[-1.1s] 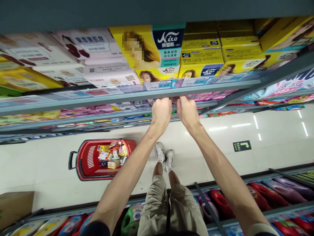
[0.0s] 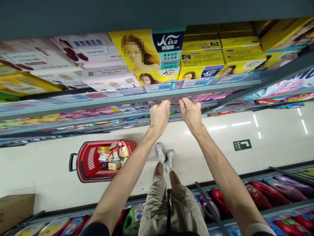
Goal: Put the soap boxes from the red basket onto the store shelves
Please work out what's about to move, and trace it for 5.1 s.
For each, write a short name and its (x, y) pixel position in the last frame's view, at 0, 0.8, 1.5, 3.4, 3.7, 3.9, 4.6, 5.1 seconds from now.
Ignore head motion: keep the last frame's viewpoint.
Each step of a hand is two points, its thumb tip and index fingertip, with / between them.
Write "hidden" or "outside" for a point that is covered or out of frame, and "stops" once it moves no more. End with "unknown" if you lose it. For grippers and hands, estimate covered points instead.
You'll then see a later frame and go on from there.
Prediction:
navy blue soap box: hidden hidden hidden (126, 160) (124, 161) (111, 169) outside hidden
left hand: (169, 101)/(171, 99) (153, 100)/(151, 99) (158, 144)/(154, 134) (124, 166)/(123, 163) (120, 165)/(121, 164) (99, 175)/(104, 174) unknown
right hand: (179, 99)/(177, 99) (176, 99)/(175, 102) (176, 151)/(173, 145) (108, 189)/(108, 192) (113, 189)/(114, 191) (106, 189)/(110, 185) unknown

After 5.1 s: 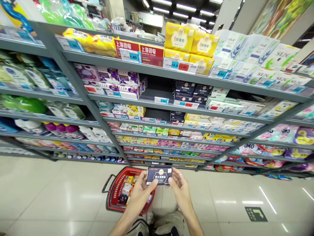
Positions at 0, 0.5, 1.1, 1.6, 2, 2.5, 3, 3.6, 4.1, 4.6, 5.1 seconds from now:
navy blue soap box: (159, 175) (169, 152) (198, 156) (201, 141) (186, 132) (183, 130) (184, 132) (189, 130) (186, 136) (198, 119) (207, 95)
left hand: (157, 178)/(155, 174) (159, 158)/(162, 152) (191, 165)/(182, 154) (190, 145)/(188, 142) (177, 134)/(178, 135) (176, 131)/(175, 132) (176, 135)/(177, 135) (180, 131)/(177, 126) (181, 135)/(176, 131) (193, 121)/(190, 114) (200, 96)/(198, 90)
right hand: (171, 177)/(171, 167) (182, 156)/(183, 151) (213, 158)/(207, 154) (214, 143)/(209, 141) (196, 133)/(195, 132) (192, 131)/(192, 130) (193, 134)/(193, 132) (198, 133)/(198, 128) (195, 138)/(194, 132) (205, 123)/(205, 113) (213, 98)/(215, 90)

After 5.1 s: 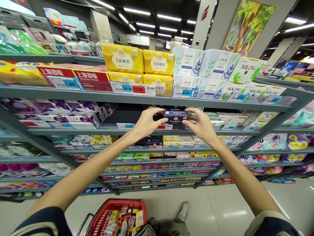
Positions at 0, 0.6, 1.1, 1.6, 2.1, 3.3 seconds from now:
left hand: (167, 119)/(166, 111) (167, 122)/(168, 115) (168, 123)/(169, 117) (149, 129)/(150, 127) (146, 124)/(145, 125) (153, 120)/(154, 118)
right hand: (183, 121)/(184, 111) (181, 124)/(181, 116) (181, 123)/(180, 118) (173, 131)/(172, 127) (168, 126)/(169, 125) (174, 122)/(173, 118)

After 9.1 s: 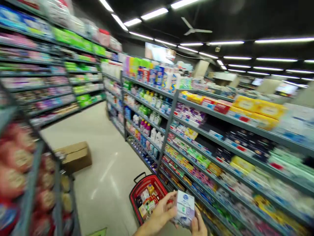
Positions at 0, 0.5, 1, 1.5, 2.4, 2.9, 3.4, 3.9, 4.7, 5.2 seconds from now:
white and lavender soap box: (185, 209) (206, 228) (209, 232) (206, 231) (204, 228) (199, 224) outside outside (235, 206) (234, 202)
left hand: (174, 211)/(180, 194) (196, 218)/(197, 207) (199, 222)/(198, 210) (197, 221)/(198, 212) (196, 220)/(195, 207) (191, 214)/(192, 204) (223, 234)/(220, 221) outside/(238, 233) (232, 209)/(229, 202) (231, 204)/(229, 199)
right hand: (196, 216)/(189, 204) outside/(209, 222) outside/(213, 227) outside/(211, 226) outside/(208, 225) (209, 235)/(205, 220) outside outside (237, 216)/(239, 208) (235, 212)/(239, 205)

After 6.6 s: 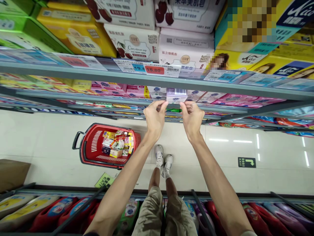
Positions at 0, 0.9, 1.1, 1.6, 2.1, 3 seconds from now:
left hand: (167, 102)/(168, 103) (168, 93)/(168, 102) (168, 93)/(168, 102) (159, 104)/(159, 102) (154, 104)/(152, 98) (155, 100)/(153, 100)
right hand: (181, 102)/(182, 104) (182, 95)/(181, 101) (181, 95)/(181, 101) (184, 106)/(185, 102) (167, 105)/(171, 98) (169, 102)/(171, 101)

